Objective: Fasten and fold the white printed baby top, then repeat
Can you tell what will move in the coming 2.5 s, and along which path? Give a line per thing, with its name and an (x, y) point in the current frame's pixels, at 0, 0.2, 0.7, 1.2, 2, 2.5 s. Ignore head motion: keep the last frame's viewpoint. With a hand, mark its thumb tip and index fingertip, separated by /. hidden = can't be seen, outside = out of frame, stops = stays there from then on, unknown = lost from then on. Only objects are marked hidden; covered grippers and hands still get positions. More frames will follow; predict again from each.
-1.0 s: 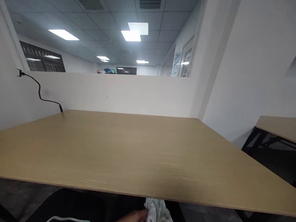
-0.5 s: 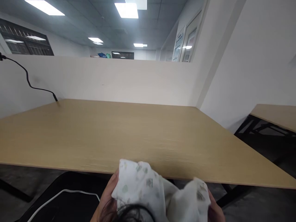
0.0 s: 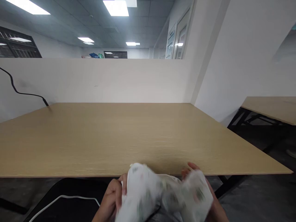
white printed baby top: (162, 196) (153, 192) (164, 172) (151, 143) (150, 138) (150, 132)
left hand: (128, 187)/(128, 201) (116, 192)/(111, 215) (129, 158)/(125, 163) (132, 118)/(125, 116) (142, 124)/(137, 119) (148, 127)/(147, 124)
right hand: (189, 185)/(186, 168) (190, 180)/(186, 161) (192, 158)/(192, 158) (165, 119)/(169, 118) (154, 128)/(154, 126) (154, 127)/(152, 127)

